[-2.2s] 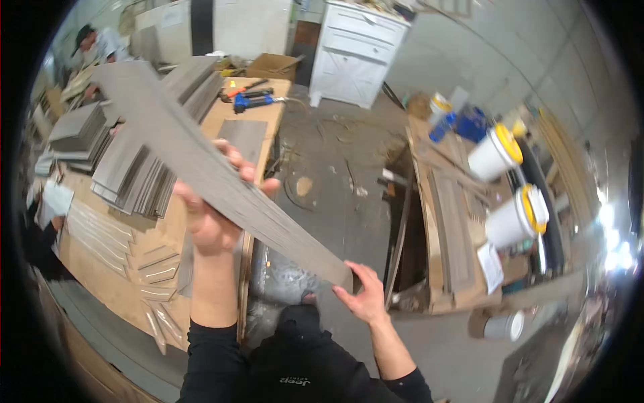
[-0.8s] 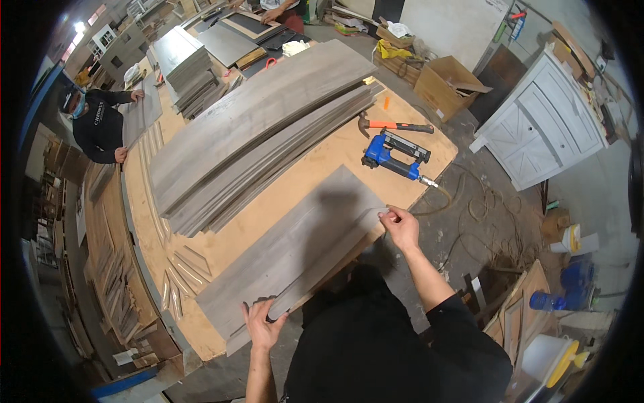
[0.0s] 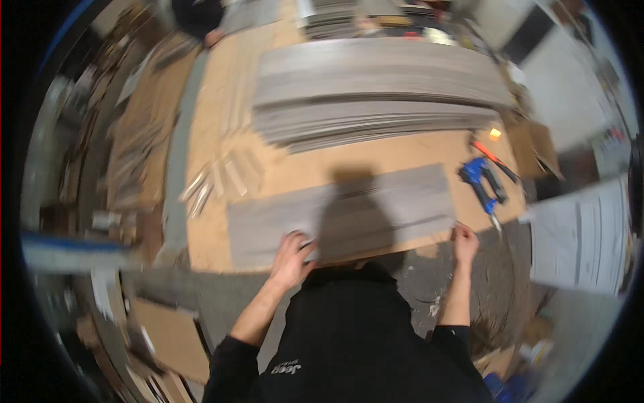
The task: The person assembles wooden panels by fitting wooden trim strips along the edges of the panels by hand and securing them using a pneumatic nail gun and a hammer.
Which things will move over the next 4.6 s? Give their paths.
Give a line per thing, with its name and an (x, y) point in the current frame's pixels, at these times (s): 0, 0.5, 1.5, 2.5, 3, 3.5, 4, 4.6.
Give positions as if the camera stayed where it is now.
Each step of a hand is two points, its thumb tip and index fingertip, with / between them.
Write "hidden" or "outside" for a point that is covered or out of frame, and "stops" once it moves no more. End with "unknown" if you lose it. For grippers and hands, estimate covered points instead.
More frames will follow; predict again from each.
long grey trim strip: (352, 245) (331, 253) (353, 249) stops
short mitred trim strip: (201, 198) (201, 198) (299, 226) (419, 202) (420, 202) (421, 212) (419, 209) (430, 203)
left hand: (314, 262)/(316, 241) (311, 269)/(312, 247) (291, 254)/(287, 237) (422, 188)/(421, 179) (421, 187)/(421, 179) (424, 183)/(423, 175) (424, 183)/(420, 172) (426, 241)/(445, 226)
right hand: (457, 225)/(456, 225) (460, 231)/(459, 232) (350, 248)/(360, 221) (425, 207)/(439, 194) (425, 207)/(438, 196) (464, 231)/(460, 233) (434, 238)/(428, 246) (440, 242)/(442, 240)

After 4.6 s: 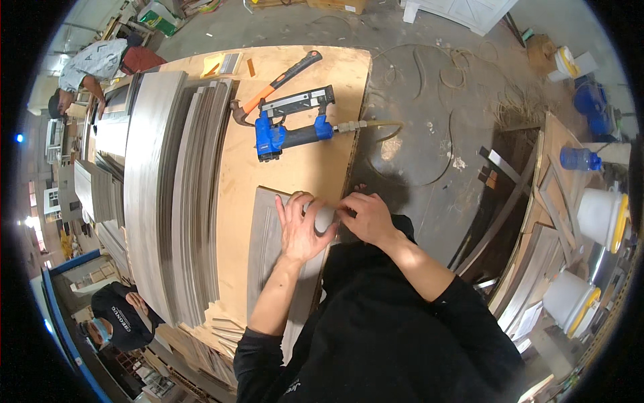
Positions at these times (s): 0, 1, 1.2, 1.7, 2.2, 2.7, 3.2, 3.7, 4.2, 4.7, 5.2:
short mitred trim strip: (225, 340) (225, 340) (225, 340) (225, 340) (225, 340) (225, 340) (225, 340) (225, 340) (233, 341) (243, 355) (274, 353)
left hand: (333, 226)/(323, 200) (317, 211)/(319, 204) (318, 212)/(320, 204) (319, 211)/(321, 204) (334, 221)/(323, 200) (333, 220)/(324, 201) (341, 213)/(327, 196) (305, 253)/(293, 249) (244, 339)/(241, 343) (258, 357)/(251, 347) (288, 355)/(273, 357)
right hand: (341, 212)/(343, 205) (325, 224)/(337, 230) (326, 222)/(336, 228) (325, 223)/(337, 227) (343, 209)/(341, 204) (347, 197)/(348, 192) (378, 181)/(382, 179) (348, 141)/(342, 129) (273, 267)/(267, 254) (267, 325)/(259, 308) (274, 342)/(278, 336)

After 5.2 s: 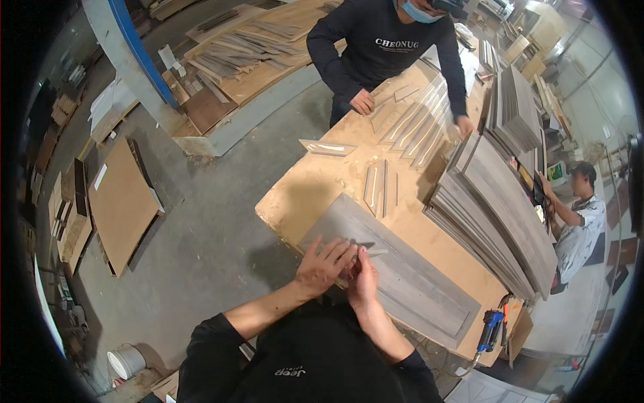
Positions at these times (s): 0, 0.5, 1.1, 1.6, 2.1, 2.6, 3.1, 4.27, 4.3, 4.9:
grey wooden panel: (390, 274) (390, 274) (390, 274) (390, 274) (390, 274) (386, 273) (389, 280) (418, 309) (419, 310) (426, 310)
long grey trim strip: (380, 304) (380, 304) (380, 304) (380, 304) (380, 304) (380, 304) (380, 304) (406, 322) (407, 323) (420, 335)
short mitred trim strip: (360, 253) (322, 212) (329, 211) (329, 211) (329, 212) (338, 220) stops
left hand: (342, 261)/(351, 244) (319, 233)/(309, 213) (333, 232)/(324, 214) (334, 231)/(323, 215) (333, 232)/(321, 213) (307, 254)/(318, 231) (300, 247)/(313, 229) (440, 342)/(451, 341) (440, 342)/(450, 341) (431, 349)/(448, 346)
right hand: (362, 250)/(355, 248) (349, 232)/(363, 216) (365, 227)/(369, 213) (364, 229)/(367, 214) (362, 228)/(367, 212) (459, 331)/(471, 325) (445, 355)/(457, 343) (427, 346)/(432, 348) (427, 345)/(433, 348) (438, 360)/(442, 362)

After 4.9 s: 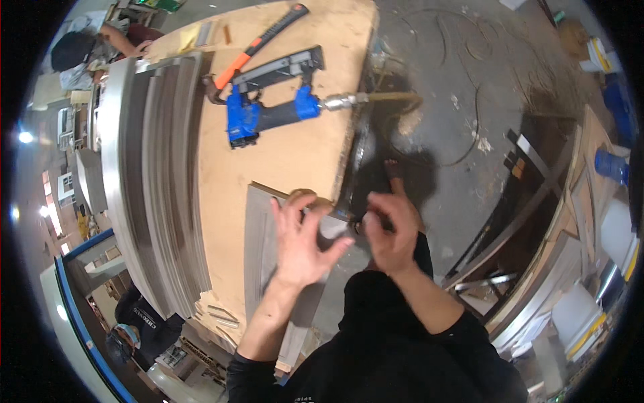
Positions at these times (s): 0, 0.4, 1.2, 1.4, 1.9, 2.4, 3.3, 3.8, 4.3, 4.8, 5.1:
grey wooden panel: (282, 282) (279, 276) (291, 286) (294, 288) (295, 287) (287, 278) (292, 295) (296, 302) (289, 303) stops
blue pneumatic nail gun: (270, 101) (273, 100) (389, 253) (379, 250) (380, 250) (416, 218) (306, 77) (306, 77) (306, 77) (306, 77) (297, 79)
left hand: (343, 238)/(329, 209) (347, 230)/(335, 209) (332, 220)/(323, 203) (326, 220)/(322, 205) (323, 223)/(320, 205) (337, 221)/(324, 197) (317, 332)/(300, 325) (312, 340)/(293, 331) (304, 239)/(295, 235) (306, 238)/(299, 235) (324, 232)/(291, 234)
right hand: (365, 216)/(371, 197) (269, 124)/(246, 108) (388, 276)/(390, 219) (377, 272)/(375, 220) (376, 272)/(373, 226) (401, 243)/(417, 187) (337, 220)/(310, 184) (340, 261)/(331, 225) (333, 261)/(320, 231) (339, 261)/(322, 234) (306, 111)/(280, 85)

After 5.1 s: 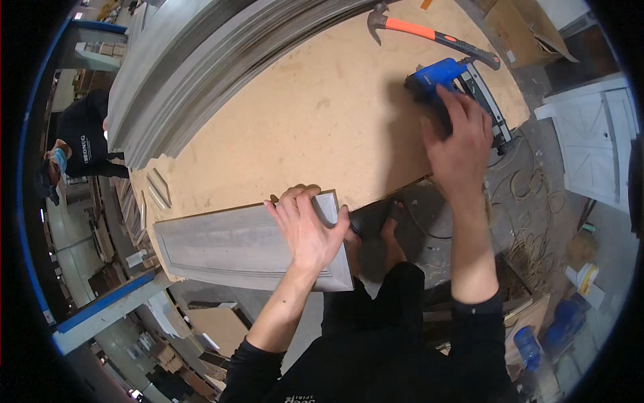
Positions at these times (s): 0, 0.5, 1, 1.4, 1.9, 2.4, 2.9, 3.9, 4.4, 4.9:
grey wooden panel: (254, 247) (254, 248) (269, 240) (268, 239) (269, 240) (270, 239) (267, 242) (239, 251) (263, 296) (275, 319)
blue pneumatic nail gun: (455, 99) (483, 160) (391, 228) (386, 219) (384, 217) (383, 215) (390, 215) (407, 79) stops
left hand: (341, 210)/(316, 187) (335, 211)/(313, 192) (326, 223)/(312, 199) (328, 226)/(311, 202) (327, 227)/(311, 201) (322, 226)/(309, 200) (327, 221)/(311, 199) (312, 273)/(294, 271) (308, 346)/(297, 336) (289, 362)/(286, 353)
right hand: (434, 123)/(445, 89) (464, 184)/(504, 129) (395, 250)/(380, 206) (389, 238)/(372, 196) (389, 235)/(369, 196) (386, 231)/(368, 192) (393, 237)/(377, 196) (316, 204)/(312, 185) (301, 295)/(305, 282) (267, 295)/(270, 291)

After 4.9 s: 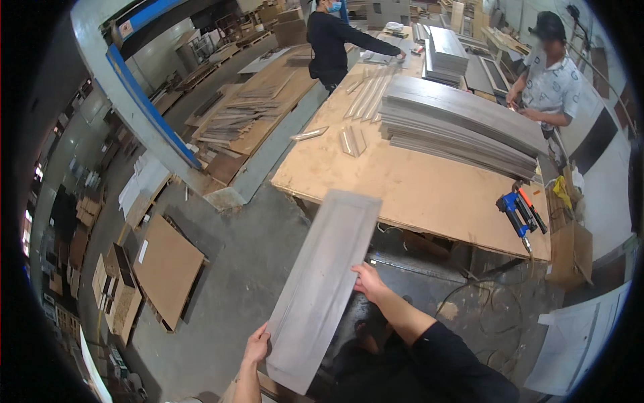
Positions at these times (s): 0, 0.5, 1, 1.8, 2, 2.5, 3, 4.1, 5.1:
grey wooden panel: (322, 287) (388, 247) (407, 215) (438, 218) (445, 219) (448, 219) (451, 221) (447, 217) (454, 224)
blue pneumatic nail gun: (515, 213) (515, 213) (515, 213) (515, 213) (515, 213) (515, 213) (515, 213) (536, 232) (460, 275)
left hand: (269, 331)/(271, 323) (309, 227)/(303, 232) (356, 165)/(352, 159) (472, 242)/(478, 240) (472, 241)/(477, 240) (472, 239)/(476, 239) (472, 240)/(476, 240) (461, 253)/(477, 244) (463, 245)/(479, 239)
right hand: (353, 262)/(351, 264) (433, 263)/(421, 267) (421, 243)/(407, 251) (457, 249)/(469, 258) (457, 247)/(469, 257) (451, 246)/(466, 254) (452, 250)/(467, 257) (523, 231)/(549, 236) (446, 270)/(463, 271)

